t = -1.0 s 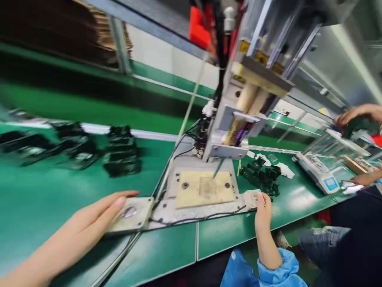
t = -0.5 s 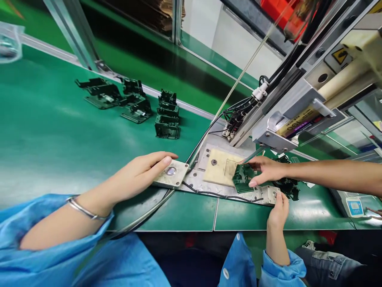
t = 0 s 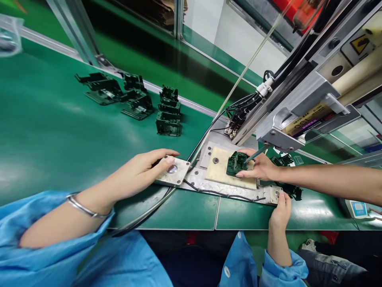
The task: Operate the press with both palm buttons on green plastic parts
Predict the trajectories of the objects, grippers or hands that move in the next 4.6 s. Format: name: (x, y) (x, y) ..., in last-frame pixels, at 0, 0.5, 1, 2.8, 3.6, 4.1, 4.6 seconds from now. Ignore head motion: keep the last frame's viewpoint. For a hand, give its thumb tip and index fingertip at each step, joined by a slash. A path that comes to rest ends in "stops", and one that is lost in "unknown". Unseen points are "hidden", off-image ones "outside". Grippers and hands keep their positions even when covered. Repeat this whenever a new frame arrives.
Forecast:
left hand: (175, 158)/(179, 156) (179, 163)/(180, 156) (181, 164)/(179, 156) unknown
right hand: (238, 175)/(236, 160) (249, 173)/(252, 160) (280, 191)/(278, 191) (289, 189)/(283, 189) (283, 190)/(278, 189) (280, 192)/(276, 192) (284, 194)/(282, 194)

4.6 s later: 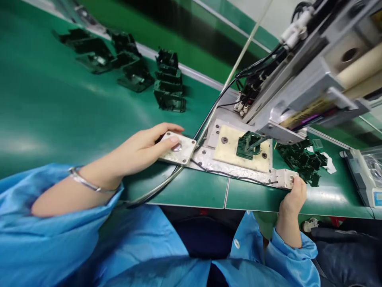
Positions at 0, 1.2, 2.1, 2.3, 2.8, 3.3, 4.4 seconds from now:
right hand: (297, 178)/(294, 178) (296, 176)/(291, 176) (294, 178)/(290, 177) (295, 178)/(290, 177) (295, 177)/(291, 177) (295, 178)/(291, 177) (254, 155)/(254, 140)

